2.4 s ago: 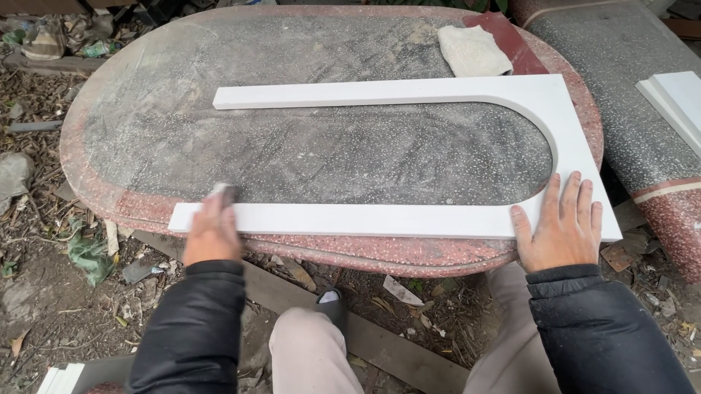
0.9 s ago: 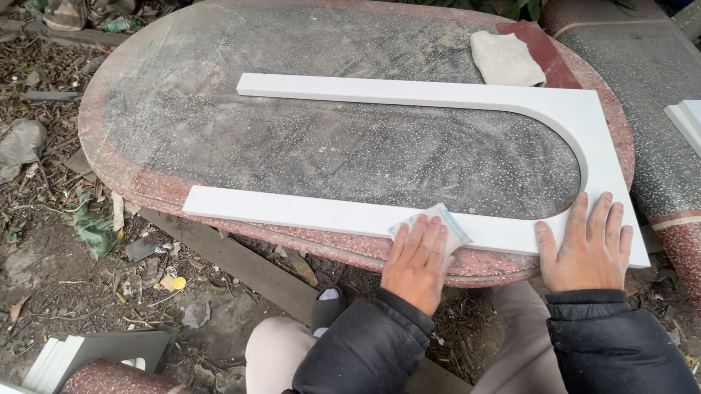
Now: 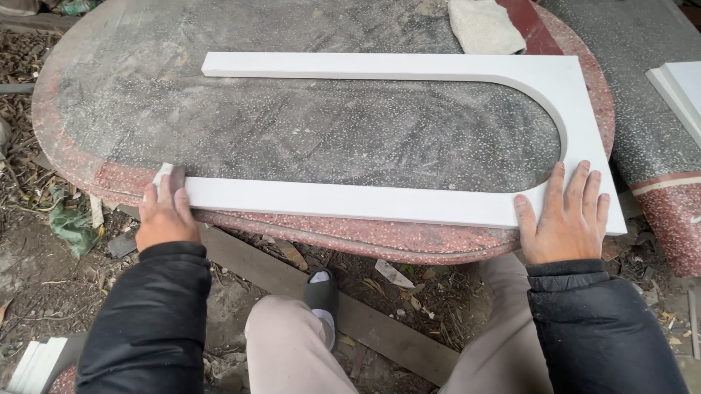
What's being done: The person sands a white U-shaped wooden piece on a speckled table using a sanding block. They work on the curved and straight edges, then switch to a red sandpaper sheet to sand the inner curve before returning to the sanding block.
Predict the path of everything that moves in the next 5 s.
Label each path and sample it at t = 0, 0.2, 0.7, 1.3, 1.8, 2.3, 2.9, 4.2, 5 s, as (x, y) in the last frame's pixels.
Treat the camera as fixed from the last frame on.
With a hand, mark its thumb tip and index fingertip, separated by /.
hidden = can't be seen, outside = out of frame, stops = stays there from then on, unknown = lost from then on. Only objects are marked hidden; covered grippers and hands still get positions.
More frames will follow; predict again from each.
small worn sandpaper piece: (170, 178) (303, 176) (199, 172) (175, 175) (154, 179) (527, 211) (615, 230) (469, 197) (431, 203)
left hand: (185, 190)/(165, 176) (300, 193)/(326, 169) (211, 184)/(197, 172) (186, 189)/(170, 172) (167, 195)/(150, 179) (540, 225)/(522, 226) (406, 216)/(390, 192) (365, 218)/(350, 185) (362, 216)/(349, 187)
right hand: (520, 197)/(563, 164) (520, 200)/(563, 165) (521, 200)/(563, 165) (520, 199)/(564, 166) (515, 201)/(557, 167) (623, 243)/(664, 212) (605, 224)/(596, 208) (459, 228)/(447, 203) (409, 237)/(410, 206)

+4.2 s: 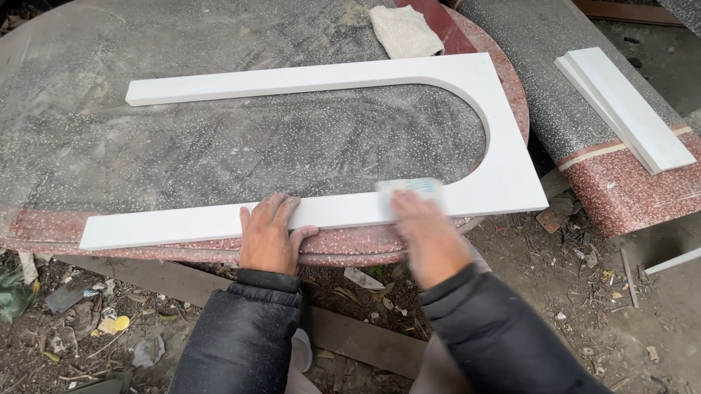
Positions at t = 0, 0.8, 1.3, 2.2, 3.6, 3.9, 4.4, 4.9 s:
small worn sandpaper piece: (410, 196) (374, 206) (395, 206) (390, 198) (496, 176) (396, 202) (451, 192) (520, 178)
right hand: (404, 226)/(391, 204) (358, 243)/(355, 212) (389, 240)/(378, 218) (384, 232)/(376, 211) (480, 203)/(476, 184) (391, 239)/(381, 216) (439, 227)/(431, 205) (501, 197)/(499, 175)

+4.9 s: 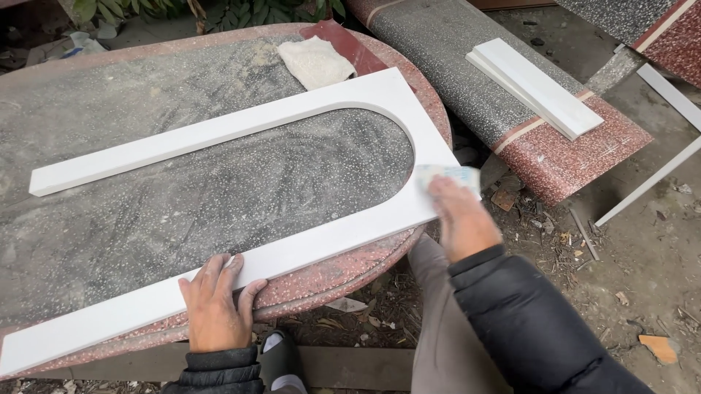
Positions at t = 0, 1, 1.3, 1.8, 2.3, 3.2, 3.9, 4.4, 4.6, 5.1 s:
small worn sandpaper piece: (449, 181) (434, 186) (306, 246) (347, 234) (313, 239) (332, 230) (310, 233) (312, 249) (125, 301) (122, 299)
left hand: (261, 283)/(240, 262) (263, 280)/(246, 252) (262, 282)/(236, 243) (258, 285)/(236, 251) (261, 283)/(236, 255) (263, 282)/(241, 256) (257, 315)/(219, 280) (291, 289)/(316, 252) (109, 347)/(119, 314) (113, 334)/(118, 322)
right hand: (436, 203)/(431, 181) (428, 215)/(421, 192) (309, 285)/(295, 265) (350, 268)/(343, 261) (317, 277)/(304, 263) (337, 269)/(328, 253) (303, 268)/(295, 245) (340, 245)/(341, 212) (340, 250)/(339, 222) (335, 247)/(335, 225)

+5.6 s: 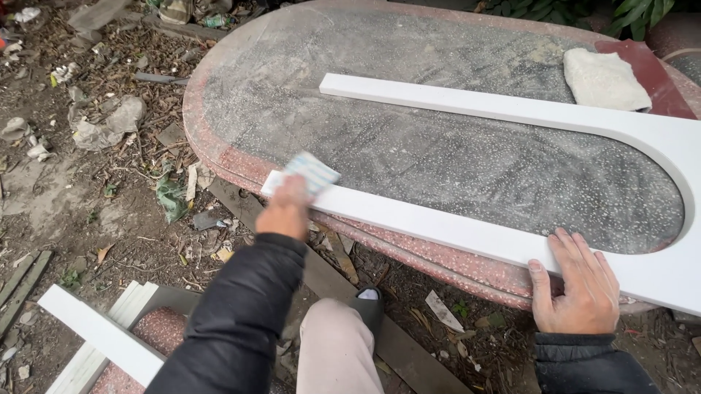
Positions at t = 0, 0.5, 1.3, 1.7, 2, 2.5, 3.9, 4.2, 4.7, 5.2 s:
small worn sandpaper piece: (308, 177) (283, 172) (320, 176) (495, 242) (297, 178) (598, 272) (534, 249) (585, 260) outside outside
left hand: (297, 195)/(302, 194) (293, 192)/(282, 182) (304, 200)/(319, 190) (481, 269)/(482, 247) (307, 199)/(297, 186) (599, 308)/(605, 302) (471, 255)/(463, 214) (470, 254)/(460, 213) (476, 253)/(463, 211) (627, 310)/(617, 236)
right hand: (535, 260)/(549, 238) (538, 258)/(548, 238) (537, 261)/(549, 239) (558, 277)/(581, 234) (564, 289)/(608, 231) outside (525, 277)/(502, 253) (567, 286)/(547, 256) outside outside

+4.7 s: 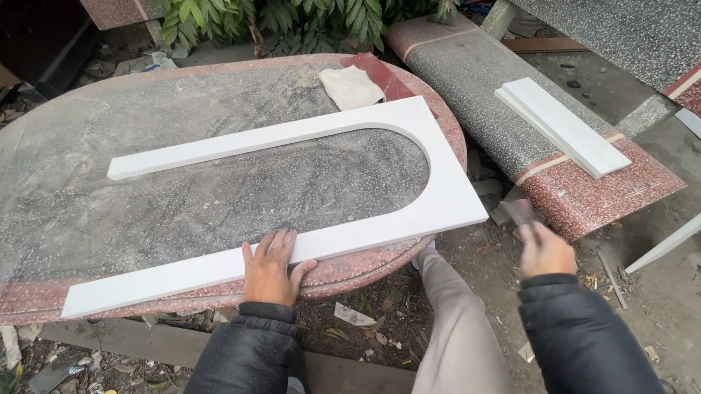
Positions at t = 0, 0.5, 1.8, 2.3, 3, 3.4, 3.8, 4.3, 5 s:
white U-shaped wooden piece: (442, 158) (442, 158) (376, 257) (334, 286) stops
small worn sandpaper piece: (518, 212) (504, 260) hidden hidden hidden hidden hidden hidden hidden
long red sandpaper strip: (383, 77) (383, 77) (383, 77) (383, 77) (411, 61) (366, 209) (345, 237) (335, 250) (343, 251)
left hand: (316, 262)/(293, 232) (431, 247)/(402, 198) (257, 289)/(282, 266) (232, 299)/(261, 277) (245, 266)/(231, 236) (259, 224)/(257, 214) (298, 239)/(295, 229) (295, 238)/(289, 240) (298, 243)/(291, 245)
right hand: (520, 229)/(526, 223) (529, 256)/(515, 258) (346, 277)/(359, 245) (437, 131)/(441, 131) (475, 77)/(469, 69) (460, 173)/(451, 151) (320, 226)/(319, 211) (298, 236)/(301, 237) (300, 240)/(304, 238)

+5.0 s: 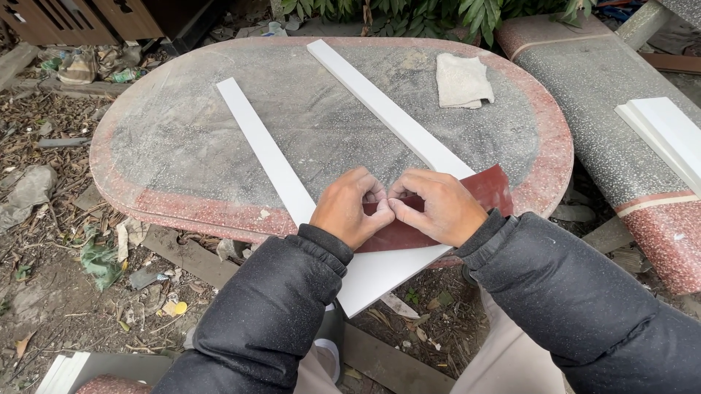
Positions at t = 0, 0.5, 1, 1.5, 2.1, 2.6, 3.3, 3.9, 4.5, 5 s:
long red sandpaper strip: (427, 222) (456, 186) (434, 207) (442, 255) (438, 274) (634, 178) (519, 141) (521, 132) (514, 124) (514, 124)
small red sandpaper square: hidden hidden hidden hidden hidden (140, 196) (363, 235) (372, 211) (442, 213) (576, 226)
left hand: (386, 205)/(379, 205) (392, 198)/(386, 199) (395, 193)/(394, 194) (404, 218)/(384, 233) (411, 241)/(390, 260) (113, 139)/(126, 185) (347, 188)/(351, 192) (343, 172)/(353, 176) (388, 207)/(382, 187) (322, 290)/(307, 268)
right hand: (390, 201)/(393, 201) (389, 196)/(388, 198) (398, 196)/(399, 192) (406, 217)/(398, 219) (412, 228)/(409, 237) (666, 89)/(638, 96) (570, 114)/(566, 122) (488, 155)/(490, 139) (446, 203)/(435, 201) (591, 232)/(592, 218)

